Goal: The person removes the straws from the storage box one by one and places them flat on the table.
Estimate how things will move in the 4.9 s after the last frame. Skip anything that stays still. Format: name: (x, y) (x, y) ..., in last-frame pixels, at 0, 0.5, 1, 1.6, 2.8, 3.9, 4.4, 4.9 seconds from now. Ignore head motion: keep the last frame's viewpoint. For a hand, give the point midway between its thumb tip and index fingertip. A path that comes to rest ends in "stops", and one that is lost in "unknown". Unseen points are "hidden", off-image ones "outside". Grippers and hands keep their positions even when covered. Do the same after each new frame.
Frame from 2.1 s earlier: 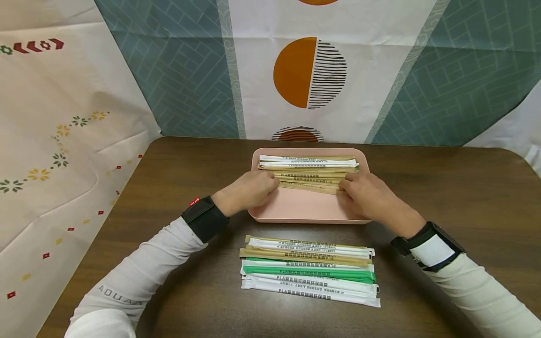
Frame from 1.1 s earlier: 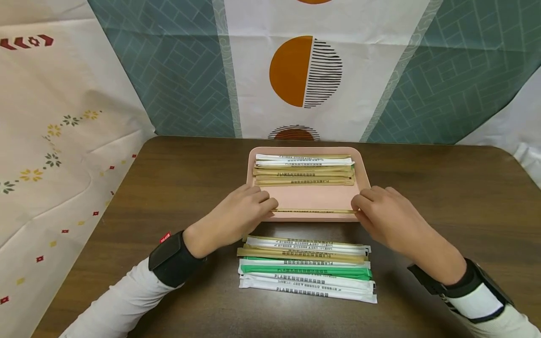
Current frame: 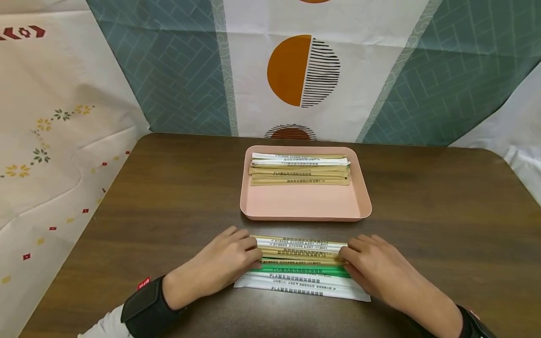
brown paper-wrapped straw: (300, 181) (300, 181) (300, 181) (302, 182) (307, 199) (301, 260) stops
left hand: (257, 265) (260, 248) (268, 208) (263, 185) (260, 200) (249, 259) (251, 247) (259, 191)
right hand: (342, 267) (346, 256) (345, 212) (336, 188) (353, 201) (352, 262) (349, 258) (346, 206)

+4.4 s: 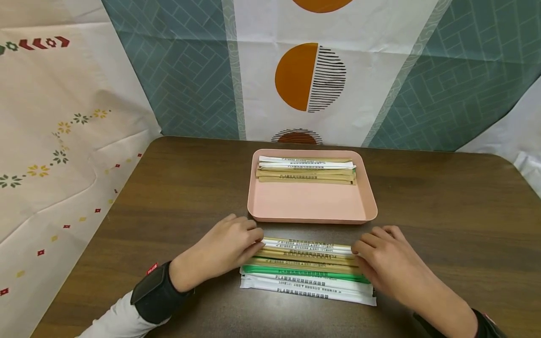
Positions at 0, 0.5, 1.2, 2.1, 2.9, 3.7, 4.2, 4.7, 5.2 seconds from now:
brown paper-wrapped straw: (305, 177) (305, 177) (307, 181) (308, 185) (309, 237) (305, 257) stops
left hand: (258, 247) (266, 193) (270, 181) (266, 189) (261, 242) (260, 252) (268, 214) (274, 186) (272, 189)
right hand: (354, 260) (352, 208) (337, 187) (344, 191) (351, 242) (346, 263) (346, 225) (345, 194) (336, 189)

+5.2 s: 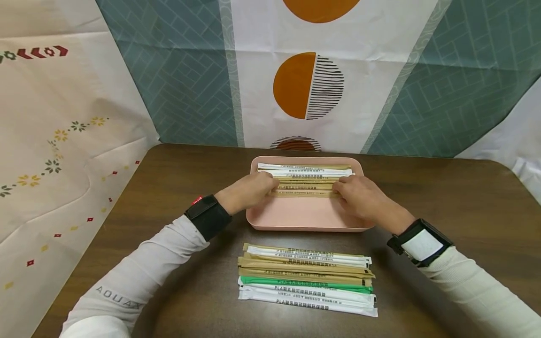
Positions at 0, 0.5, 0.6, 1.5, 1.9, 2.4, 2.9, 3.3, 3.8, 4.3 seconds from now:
brown paper-wrapped straw: (305, 193) (306, 197) (306, 198) (307, 243) (303, 259) stops
left hand: (270, 196) (269, 196) (268, 196) (256, 245) (254, 259) (259, 254) (269, 211) (268, 189) (269, 188) (267, 193)
right hand: (335, 196) (337, 198) (341, 200) (349, 248) (340, 262) (342, 260) (346, 219) (341, 189) (337, 193) (344, 197)

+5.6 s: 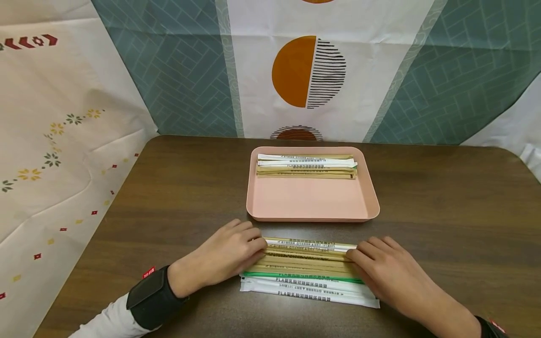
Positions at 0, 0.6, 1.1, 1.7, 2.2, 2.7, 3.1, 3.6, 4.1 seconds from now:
brown paper-wrapped straw: (305, 177) (305, 177) (305, 177) (305, 177) (306, 180) (306, 189) (309, 196) (313, 208) (309, 252)
left hand: (261, 253) (263, 241) (263, 194) (273, 177) (274, 182) (272, 188) (272, 193) (269, 207) (260, 256)
right hand: (348, 263) (352, 250) (356, 204) (335, 184) (334, 184) (336, 188) (343, 199) (355, 215) (350, 260)

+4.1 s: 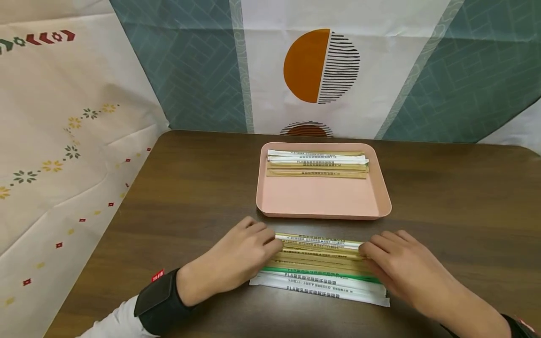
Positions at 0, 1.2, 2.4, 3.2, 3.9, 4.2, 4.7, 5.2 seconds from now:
brown paper-wrapped straw: (317, 174) (317, 174) (318, 184) (319, 199) (317, 256) stops
left hand: (269, 251) (277, 210) (281, 183) (275, 197) (272, 246) (274, 246) (277, 227) (282, 174)
right hand: (362, 258) (367, 220) (349, 186) (360, 206) (357, 253) (356, 256) (358, 242) (358, 186)

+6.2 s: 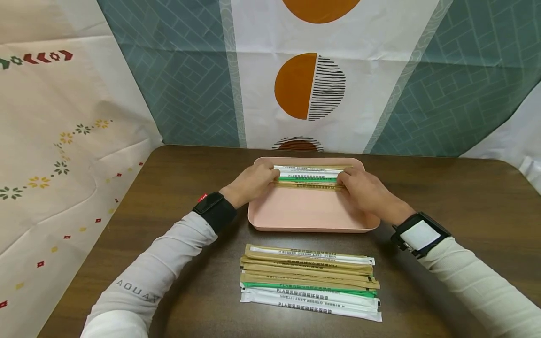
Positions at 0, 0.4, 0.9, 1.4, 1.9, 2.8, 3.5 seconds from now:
brown paper-wrapped straw: (308, 185) (308, 185) (310, 237) (306, 267) stops
left hand: (271, 184) (271, 185) (261, 237) (260, 266) (263, 266) (277, 189) (272, 194)
right hand: (340, 188) (343, 189) (353, 242) (347, 275) (348, 274) (342, 193) (347, 204)

